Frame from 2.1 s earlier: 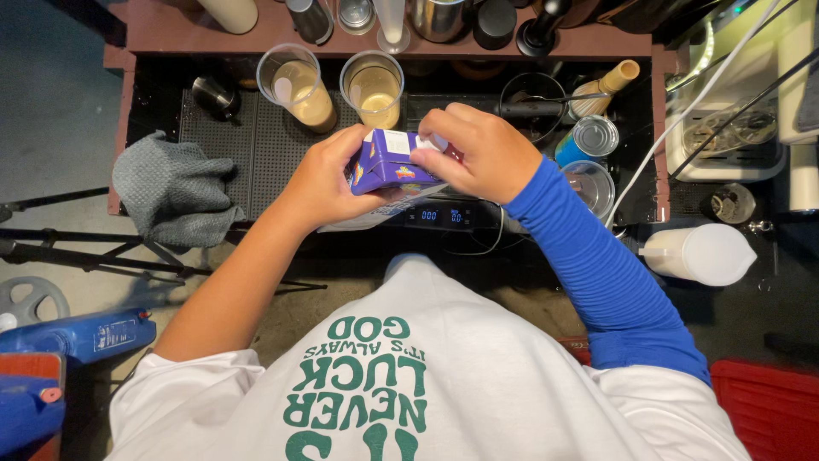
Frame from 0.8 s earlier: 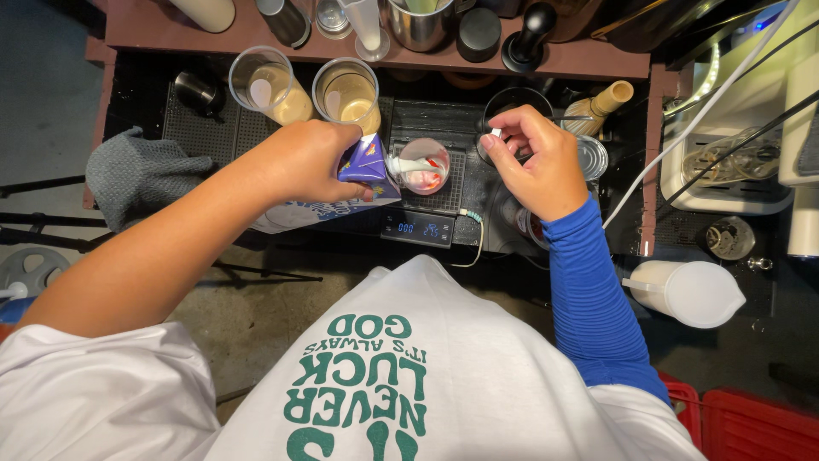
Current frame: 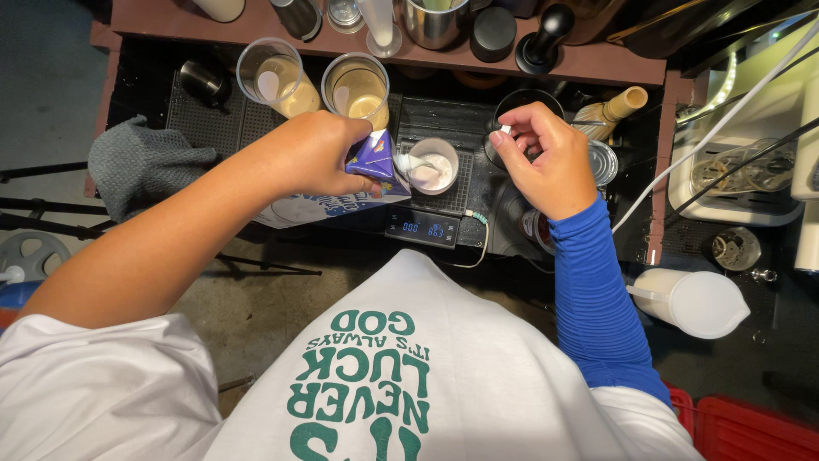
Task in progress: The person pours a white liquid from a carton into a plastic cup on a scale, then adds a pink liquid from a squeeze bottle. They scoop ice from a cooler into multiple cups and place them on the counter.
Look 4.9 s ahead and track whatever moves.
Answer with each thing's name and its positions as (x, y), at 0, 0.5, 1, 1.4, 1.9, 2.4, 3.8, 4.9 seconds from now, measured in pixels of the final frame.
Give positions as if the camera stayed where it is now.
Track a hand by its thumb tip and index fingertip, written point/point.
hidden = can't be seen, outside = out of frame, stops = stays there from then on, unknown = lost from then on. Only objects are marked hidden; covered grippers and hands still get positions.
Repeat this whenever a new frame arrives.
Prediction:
purple and white carton: (362, 177) (366, 176) (371, 172) (369, 179) (291, 180) (86, 3) hidden (119, 7)
small white carton cap: (505, 129) (504, 129) (488, 128) (386, 156) (233, 153) hidden hidden hidden
left hand: (373, 194)/(352, 153) (374, 195)/(353, 156) (373, 191)/(357, 151) (341, 204)/(333, 162) (235, 205)/(198, 170) (11, 12)/outside (405, 159)/(400, 69) (421, 265)/(422, 247)
right hand: (495, 137)/(506, 125) (494, 138)/(505, 126) (479, 141)/(485, 117) (394, 168)/(380, 137) (240, 165)/(240, 145) outside unknown

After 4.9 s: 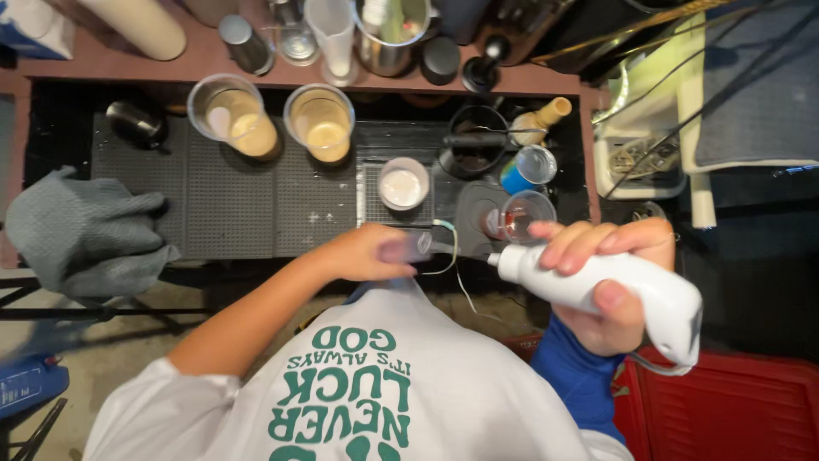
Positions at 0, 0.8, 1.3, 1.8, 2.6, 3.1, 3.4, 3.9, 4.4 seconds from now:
white handheld frother: (601, 288) (450, 185) (451, 181) (447, 193) (457, 189) (459, 195) (464, 194) (459, 194) (450, 184)
translucent frother cover tube: (407, 248) (336, 185) (341, 185) (344, 183) (343, 182) (352, 185) stops
left hand: (410, 275)/(406, 258) (391, 205)/(383, 160) (392, 205)/(385, 162) (393, 205)/(385, 162) (391, 206)/(384, 162) (398, 210)/(389, 158) (398, 209)/(389, 162) stops
right hand: (594, 280)/(594, 245) (417, 156)/(435, 159) (419, 150)/(435, 154) (411, 168)/(427, 168) (430, 161)/(443, 163) (429, 168)/(445, 167) (433, 164)/(449, 164) (429, 165)/(443, 165) (419, 156)/(432, 156)

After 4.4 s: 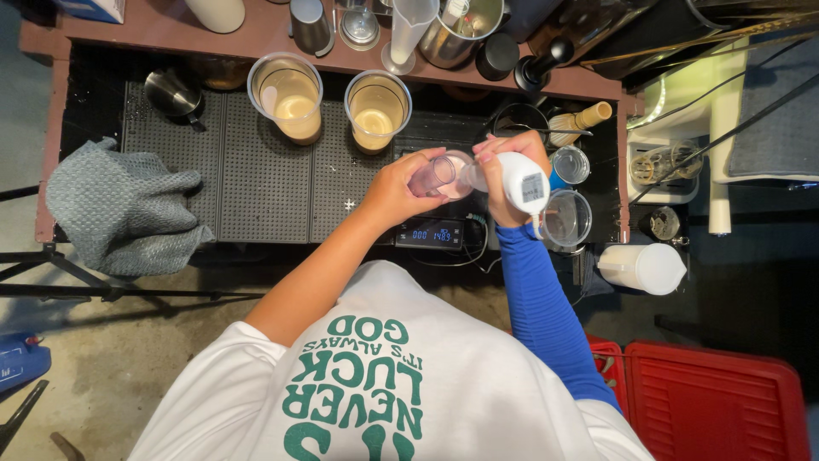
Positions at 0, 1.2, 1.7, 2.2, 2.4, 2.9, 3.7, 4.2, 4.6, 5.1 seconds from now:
small clear plastic cup: (454, 175) (455, 174) (455, 175) (454, 175) (454, 174) (449, 178) (464, 174) (472, 179) (471, 178) (450, 178)
white handheld frother: (514, 181) (521, 192) (526, 192) (524, 180) (523, 182) (532, 174) (548, 144) (546, 136) (546, 137) (639, 192)
translucent frother cover tube: (431, 177) (430, 176) (431, 176) (430, 177) (429, 176) (384, 187) (315, 184) (315, 184) (315, 184) (307, 191)
left hand: (445, 201)/(442, 156) (445, 201)/(442, 150) (444, 202)/(442, 150) (444, 201)/(442, 150) (444, 201)/(442, 150) (388, 210)/(372, 181) (482, 205)/(483, 120) (484, 199)/(485, 130) (485, 197)/(487, 128) (359, 196)/(354, 165)
right hand: (485, 151)/(498, 152) (491, 161)/(503, 161) (496, 162)/(507, 163) (494, 150)/(507, 152) (491, 150)/(504, 151) (499, 146)/(511, 145) (502, 122)/(522, 115) (496, 115)/(517, 111) (495, 114)/(517, 109) (628, 161)/(656, 120)

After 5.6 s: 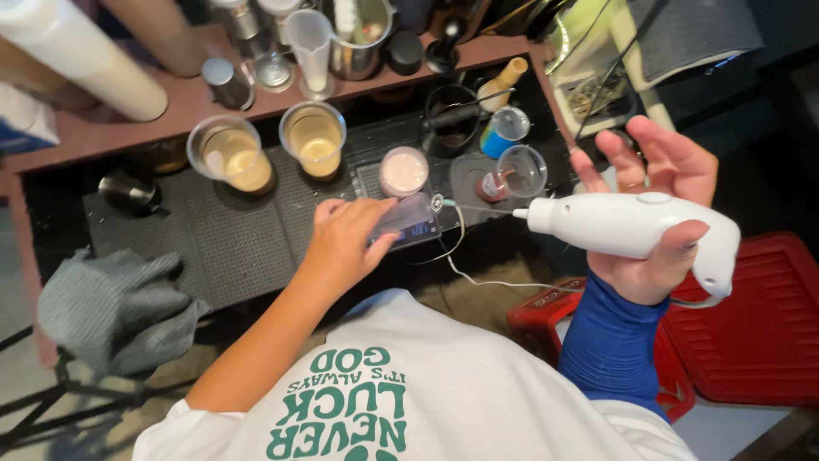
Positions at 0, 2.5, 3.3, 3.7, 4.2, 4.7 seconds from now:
small clear plastic cup: (403, 173) (403, 173) (374, 185) (320, 212) hidden hidden
clear cup with red syrup: (514, 175) (514, 175) (449, 164) (404, 164) hidden hidden
left hand: (392, 242)/(390, 207) (437, 203)/(395, 156) (392, 207)/(357, 146) (338, 232)/(307, 175) (563, 221)/(559, 205) (788, 352)/(791, 350)
right hand: (696, 234)/(660, 148) (592, 7)/outside (445, 195)/(458, 125) (403, 216)/(428, 130) (542, 318)/(566, 296) outside

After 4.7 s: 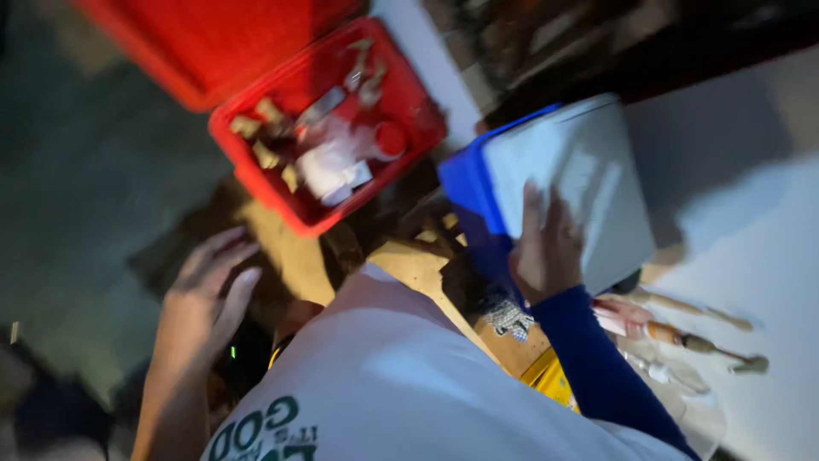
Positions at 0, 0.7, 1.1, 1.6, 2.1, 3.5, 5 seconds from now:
white lid of blue cooler: (569, 192) (692, 162) (671, 110) stops
translucent plastic bag: (335, 138) (335, 138) (335, 138) (357, 137) (361, 107) (693, 306) (613, 206)
left hand: (252, 267)/(249, 243) (498, 183)/(480, 160) (395, 121)/(391, 131) (253, 172)/(266, 193) (295, 149)/(293, 151) (775, 208)/(745, 198) (641, 118)/(620, 130)
right hand: (525, 245)/(533, 186) (800, 202)/outside (408, 178)/(422, 163) (340, 145)/(342, 135) (366, 123)/(369, 110) (754, 412)/(750, 411) (684, 236)/(697, 251)

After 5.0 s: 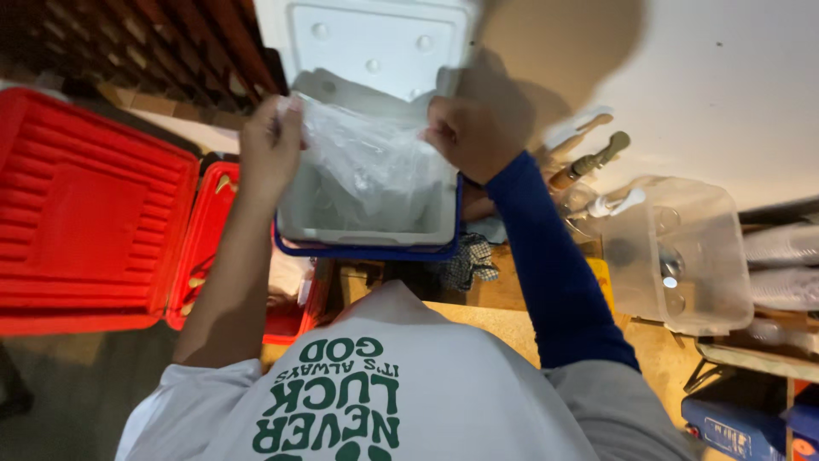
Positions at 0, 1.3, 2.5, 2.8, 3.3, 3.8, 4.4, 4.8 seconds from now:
translucent plastic bag: (369, 160) (383, 118) (140, 144) (201, 194) (226, 219) (226, 219) hidden hidden
red cooler lid: (90, 211) (90, 211) (90, 211) (90, 211) (90, 211) (17, 229) (321, 276) (321, 276)
left hand: (301, 101)/(306, 117) (399, 67)/(390, 47) (88, 138)/(51, 129) (208, 203)/(194, 205) (117, 235)/(103, 236) (18, 301)/outside (304, 309)/(318, 284) (383, 320)/(386, 304)
right hand: (427, 134)/(449, 134) (436, 58)/(436, 68) (431, 240)/(429, 223) (418, 247)/(420, 235) (376, 237)/(372, 219) (319, 245)/(311, 231) (284, 311)/(280, 292) (562, 365)/(573, 348)

